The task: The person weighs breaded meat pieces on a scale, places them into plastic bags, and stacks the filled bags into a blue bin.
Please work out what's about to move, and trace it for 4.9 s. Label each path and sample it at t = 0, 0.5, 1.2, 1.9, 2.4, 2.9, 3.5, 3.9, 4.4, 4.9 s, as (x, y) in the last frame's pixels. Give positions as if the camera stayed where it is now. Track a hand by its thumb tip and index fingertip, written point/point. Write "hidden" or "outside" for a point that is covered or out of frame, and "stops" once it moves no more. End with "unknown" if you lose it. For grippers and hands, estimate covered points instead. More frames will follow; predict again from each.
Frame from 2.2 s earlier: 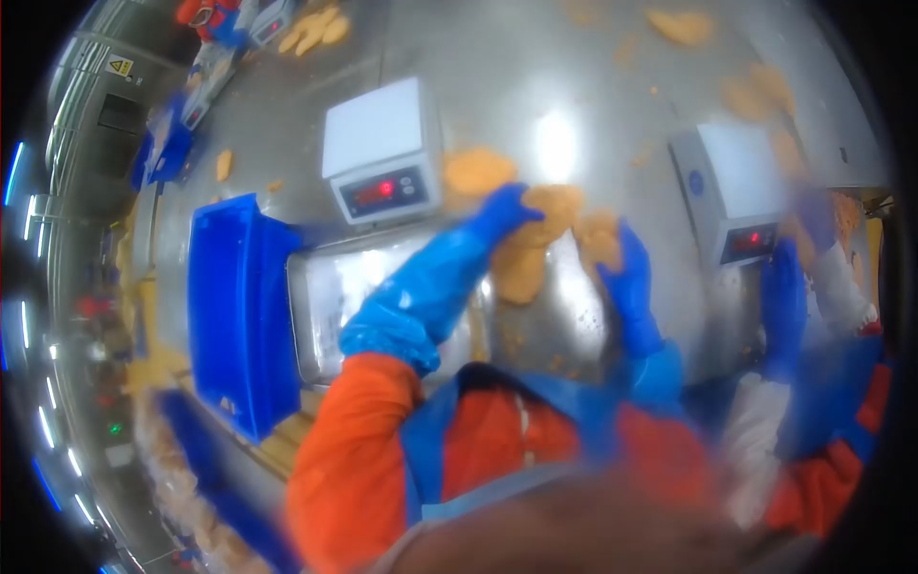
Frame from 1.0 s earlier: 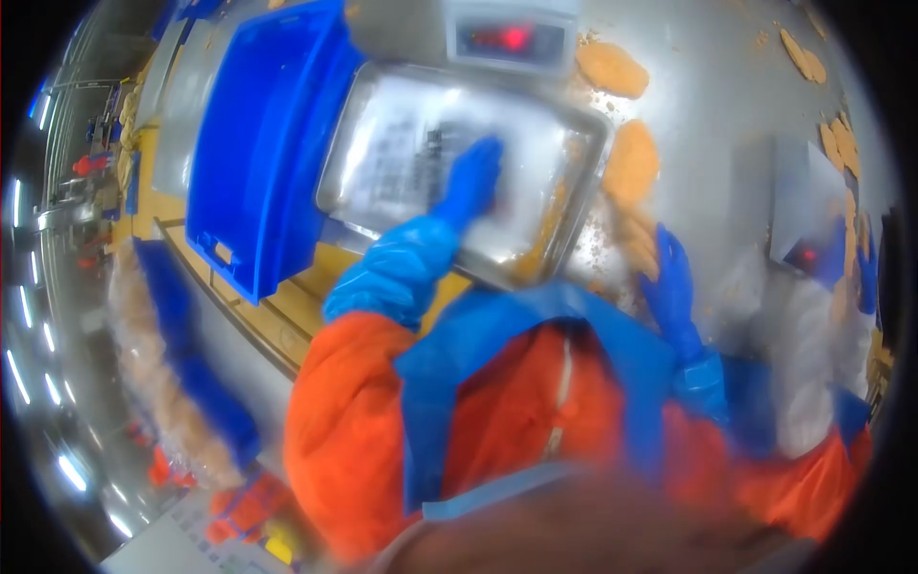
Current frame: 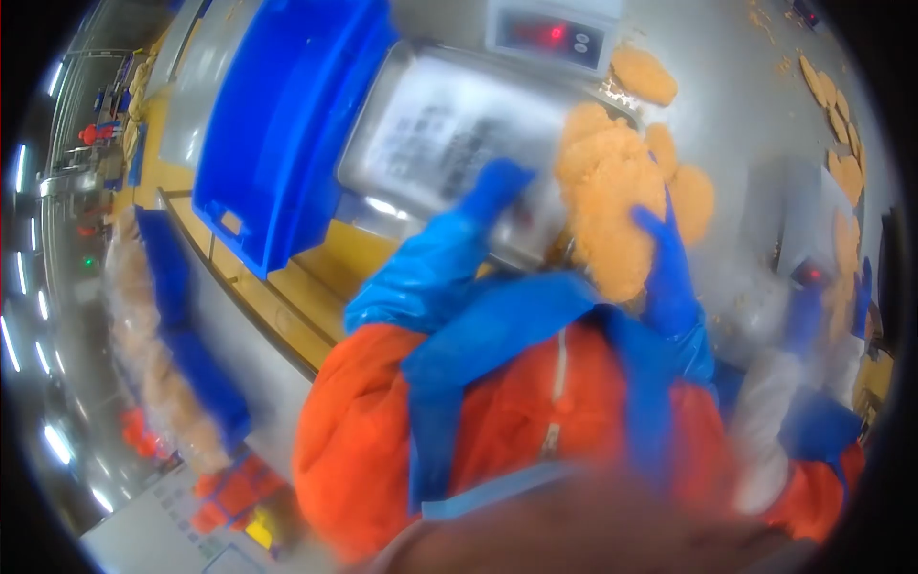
clear printed plastic bag: (452, 146) (447, 115) (535, 195) (535, 195) (466, 152) (509, 91) outside outside (168, 159) (252, 151)
bunch of breaded cutlets: (611, 201) (513, 164) hidden hidden (466, 148) hidden hidden hidden hidden hidden
bunch of breaded cutlets: (643, 76) (643, 76) (642, 75) (696, 110) (541, 187) hidden hidden hidden hidden hidden
blue plastic bin: (287, 126) (287, 126) (287, 126) (287, 126) (287, 126) (287, 126) (287, 126) (287, 126) (296, 109) (298, 112)
left hand: (532, 180)/(532, 177) (497, 187)/(510, 159) (649, 129)/(663, 96) (699, 49)/(694, 42) (510, 227)/(507, 211) (598, 168)/(609, 152) outside outside (120, 168)/(121, 150) (249, 112)/(233, 106)
right hand: (633, 213)/(640, 167) (533, 164)/(529, 133) (685, 188)/(717, 165) (725, 145)/(728, 127) (572, 216)/(567, 186) (548, 95)/(553, 62) (701, 43)/(695, 31) outside (312, 157)/(302, 153) (659, 166)/(669, 148)

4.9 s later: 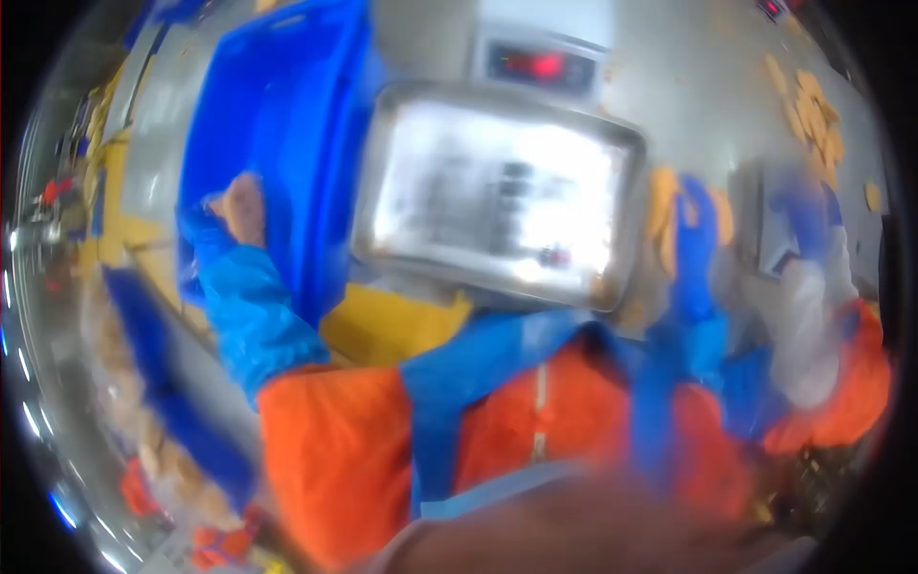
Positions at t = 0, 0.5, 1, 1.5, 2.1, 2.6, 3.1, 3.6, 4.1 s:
clear printed plastic bag: (495, 198) (495, 198) (495, 198) (495, 198) (497, 198) (521, 196) (540, 191) (540, 191) (537, 204)
bunch of breaded cutlets: (686, 215) (710, 229) (716, 244) (701, 228) (671, 239) (557, 223) (515, 190) stops
bunch of breaded cutlets: hidden hidden hidden hidden hidden (719, 230) (719, 230) (743, 233) (740, 262)
breaded cutlet: hidden hidden hidden hidden hidden (670, 185) (670, 185) (692, 160) hidden
left hand: (231, 166)/(211, 160) (657, 214)/(668, 165) (704, 209)/(688, 189) (586, 199)/(577, 170) (572, 194)/(558, 188) (559, 235)/(565, 215) (671, 259)/(673, 225) (698, 162)/(695, 133) (601, 258)/(599, 232)
right hand: (670, 203)/(680, 186) (725, 237)/(729, 223) (735, 254)/(743, 234) (713, 268)/(730, 239) (711, 260)/(701, 230) (589, 233)/(583, 193) (681, 250)/(678, 212) (745, 245)/(755, 233) (749, 259)/(726, 241)

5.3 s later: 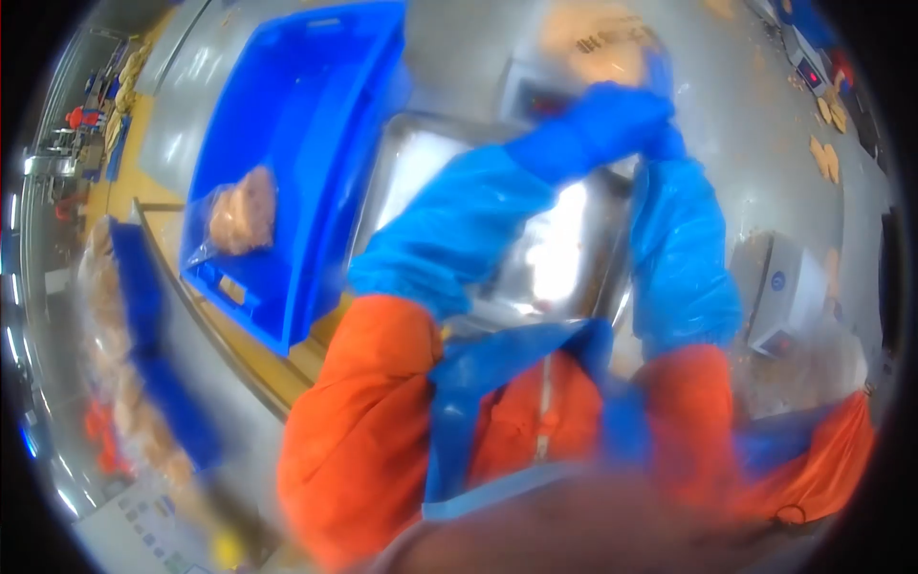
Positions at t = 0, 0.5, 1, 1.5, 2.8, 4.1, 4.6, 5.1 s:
clear printed plastic bag: (602, 46) (590, 40) (243, 175) (247, 233) (249, 221) stops
clear printed plastic bag: (531, 251) (531, 251) (531, 251) (531, 251) (531, 251) (531, 251) (507, 259) (544, 246)
bunch of breaded cutlets: hidden hidden hidden hidden (700, 365) (665, 349) (596, 316) (556, 234)
left hand: (658, 133)/(665, 122) (610, 70)/(621, 72) (147, 265)/(147, 230) (193, 235)/(180, 226) (696, 287)/(687, 262) (551, 260)/(559, 234) (530, 271)/(536, 260) (591, 350)/(611, 324)
right hand: (625, 50)/(649, 26) (658, 104)/(657, 69) (221, 95)/(214, 70) (321, 203)/(301, 176) (709, 363)/(715, 351) (652, 372)/(670, 345) (594, 322)/(605, 284) (585, 266)/(588, 235)

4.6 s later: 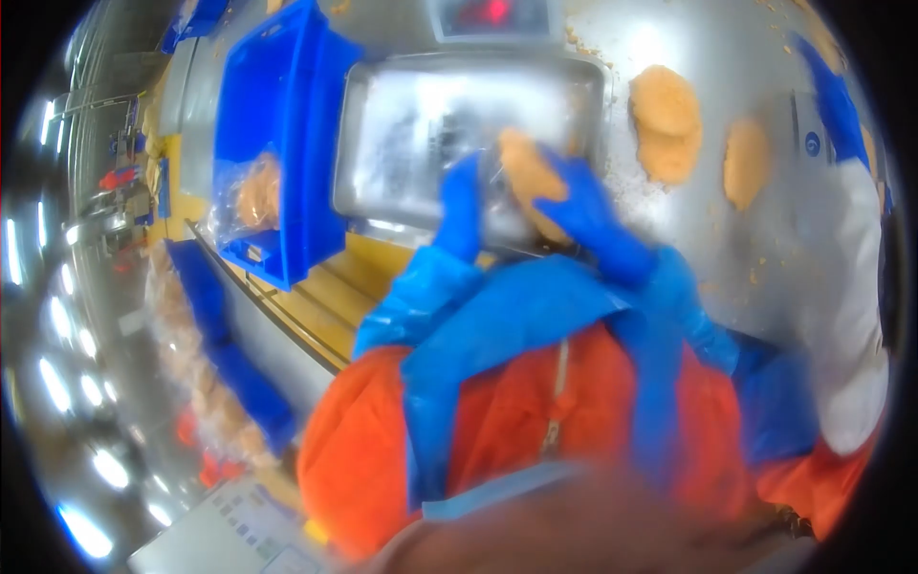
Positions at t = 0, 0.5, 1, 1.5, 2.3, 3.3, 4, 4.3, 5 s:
clear printed plastic bag: (438, 151) (439, 121) (457, 124) (457, 124) (457, 151) outside (217, 220) (291, 202) (251, 202)
bunch of breaded cutlets: (534, 179) (437, 102) (472, 114) (472, 114) hidden hidden hidden hidden hidden
bunch of breaded cutlets: (666, 123) (666, 123) (674, 131) (683, 146) (472, 158) hidden hidden hidden hidden
left hand: (480, 161)/(488, 150) (527, 216)/(540, 179) (673, 134)/(685, 95) (679, 74)/(669, 63) (512, 227)/(522, 209) outside (204, 197)/(205, 194) (202, 214)/(201, 211) (582, 216)/(596, 197)
right hand: (553, 196)/(558, 153) (504, 130)/(511, 103) (742, 169)/(761, 170) (735, 158)/(721, 117) (475, 153)/(483, 120) outside (167, 187)/(162, 188) (237, 217)/(228, 210) (618, 117)/(632, 94)

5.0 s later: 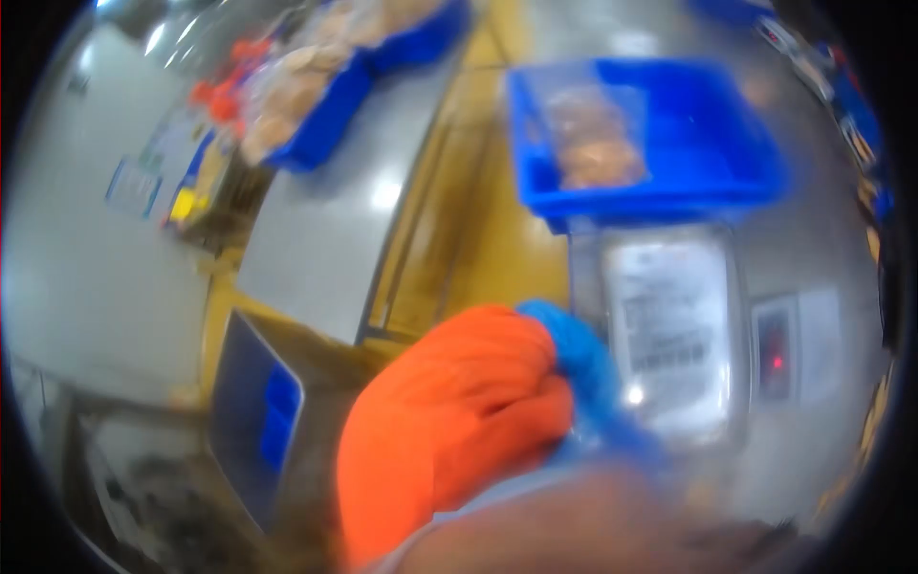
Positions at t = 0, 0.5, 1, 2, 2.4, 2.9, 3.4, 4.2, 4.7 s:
bunch of breaded cutlets: hidden hidden (624, 546) (648, 564) (717, 553) (693, 535) (688, 538) (665, 523) (686, 412)
left hand: (641, 460)/(657, 468) (640, 474)/(662, 479) (640, 475)/(662, 478) (679, 506)/(699, 498) (727, 513)/(737, 497) (753, 447)/(777, 429) (687, 516)/(714, 499) (688, 392)/(706, 378) (676, 372)/(685, 364)
right hand: (705, 455)/(721, 461) (652, 448)/(666, 437) (619, 550)/(633, 556) (633, 564)/(648, 566) (716, 569)/(725, 558) (674, 540)/(697, 544) (669, 554)/(678, 534) (646, 533)/(677, 536) (678, 435)/(709, 423)

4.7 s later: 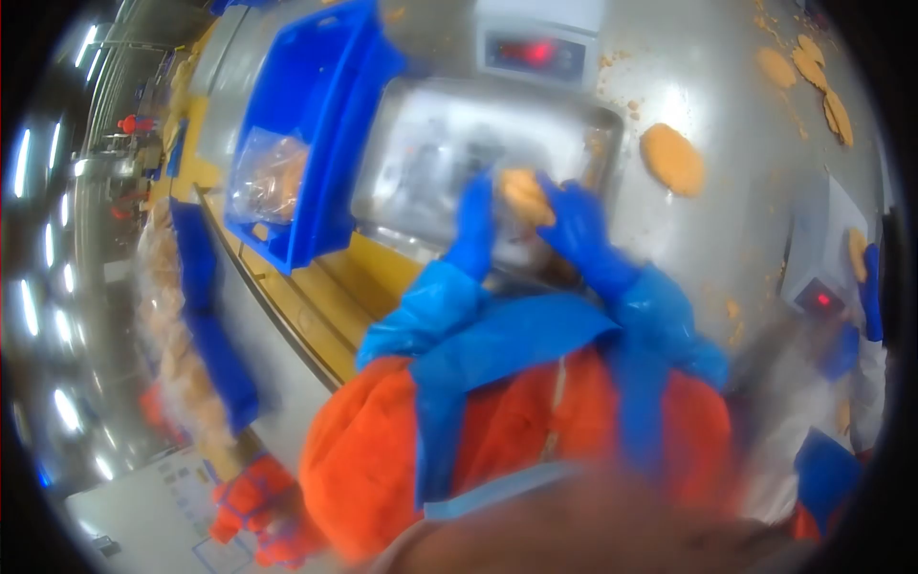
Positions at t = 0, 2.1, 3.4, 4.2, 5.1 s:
clear printed plastic bag: (452, 172) (456, 170) outside (244, 104) (266, 120)
bunch of breaded cutlets: (525, 197) (457, 165) hidden hidden hidden
breaded cutlet: (671, 159) (516, 204) hidden hidden hidden
left hand: (504, 185)/(503, 171) (498, 243)/(490, 217) (485, 4)/outside (220, 269)/(212, 264) (191, 184)/(189, 175)
right hand: (547, 214)/(553, 170) (555, 236)/(556, 204) (589, 36)/(651, 15) (242, 56)/(240, 34) (260, 90)/(264, 88)

